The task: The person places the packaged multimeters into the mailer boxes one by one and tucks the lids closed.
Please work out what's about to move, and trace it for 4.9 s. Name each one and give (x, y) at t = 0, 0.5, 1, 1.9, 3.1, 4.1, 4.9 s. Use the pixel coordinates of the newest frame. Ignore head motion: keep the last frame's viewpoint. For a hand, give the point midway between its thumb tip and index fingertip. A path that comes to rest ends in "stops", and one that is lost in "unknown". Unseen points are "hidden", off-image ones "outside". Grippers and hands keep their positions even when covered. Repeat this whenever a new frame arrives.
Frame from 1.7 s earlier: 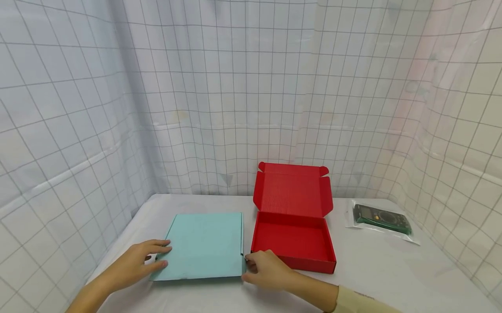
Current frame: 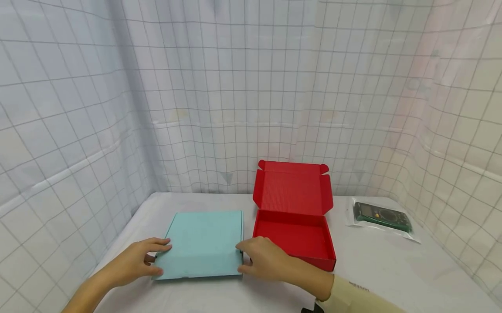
light blue mailer box: (202, 244) (202, 243) (203, 242) (202, 241) (202, 239) (203, 223) (203, 222)
left hand: (160, 259) (162, 258) (162, 257) (164, 258) (162, 255) (163, 235) (165, 233)
right hand: (229, 258) (227, 258) (225, 255) (226, 257) (223, 251) (219, 233) (221, 234)

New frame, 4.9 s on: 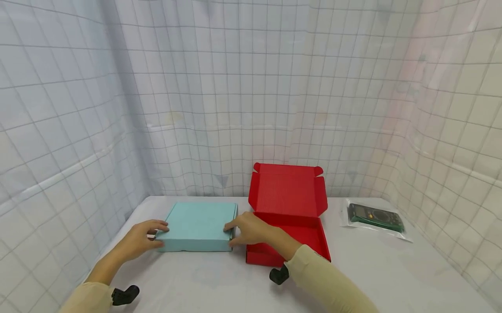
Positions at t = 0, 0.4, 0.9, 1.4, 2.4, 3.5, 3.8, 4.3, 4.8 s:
left hand: (160, 238) (160, 234) (170, 225) (184, 221) (223, 220) (245, 232) (247, 237) (247, 240) (247, 241)
right hand: (217, 237) (220, 235) (230, 227) (243, 222) (282, 208) (311, 199) (318, 198) (336, 195) (351, 202)

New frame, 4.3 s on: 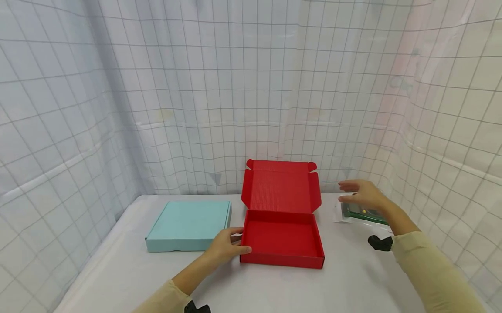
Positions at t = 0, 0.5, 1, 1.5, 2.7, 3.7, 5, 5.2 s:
green multimeter in plastic bag: (368, 213) (368, 213) (368, 213) (367, 213) (368, 214) (372, 209) (359, 202) (353, 201)
right hand: (330, 192) (345, 198) (352, 203) (355, 212) (356, 212) (360, 207) (343, 198) (337, 199)

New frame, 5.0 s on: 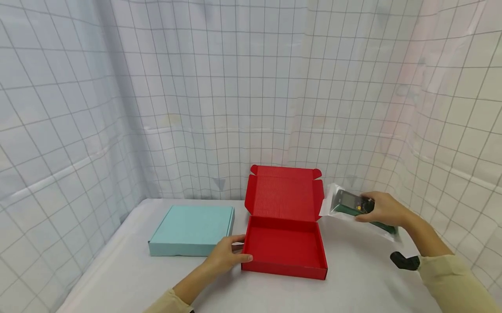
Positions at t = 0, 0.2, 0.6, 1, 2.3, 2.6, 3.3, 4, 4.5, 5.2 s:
green multimeter in plastic bag: (364, 210) (358, 209) (341, 211) (327, 215) (303, 231) (299, 233) (287, 236) (281, 240) (284, 243) (286, 246)
right hand: (348, 206) (342, 207) (326, 209) (310, 215) (285, 230) (281, 233) (271, 238) (264, 241) (267, 245) (271, 245)

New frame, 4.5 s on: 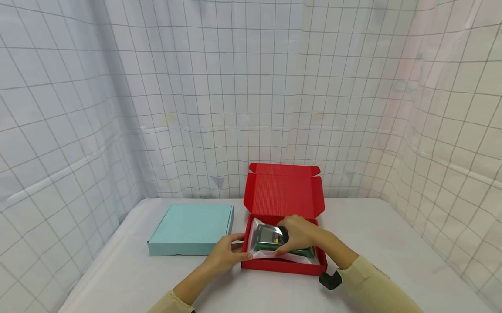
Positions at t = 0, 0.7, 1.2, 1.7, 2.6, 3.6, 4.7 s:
left hand: (242, 245) (242, 244) (242, 244) (242, 242) (228, 194) (241, 190) (247, 194)
right hand: (267, 243) (271, 243) (273, 243) (276, 239) (303, 198) (307, 193) (306, 192)

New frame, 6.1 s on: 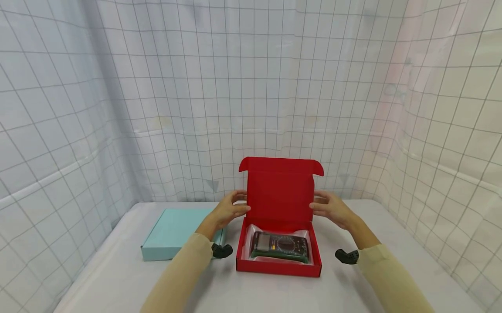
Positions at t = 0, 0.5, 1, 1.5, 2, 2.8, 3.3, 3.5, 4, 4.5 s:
red mailer box: (279, 220) (279, 220) (280, 223) (280, 226) (280, 229) (280, 232) (280, 238) (280, 239) (279, 242) (279, 244)
left hand: (242, 199) (242, 202) (242, 207) (241, 214) (242, 219) (233, 219) (235, 218) (235, 220) (235, 223) (235, 230)
right hand: (302, 198) (301, 201) (302, 209) (302, 215) (303, 222) (310, 221) (309, 223) (309, 223) (309, 229) (309, 236)

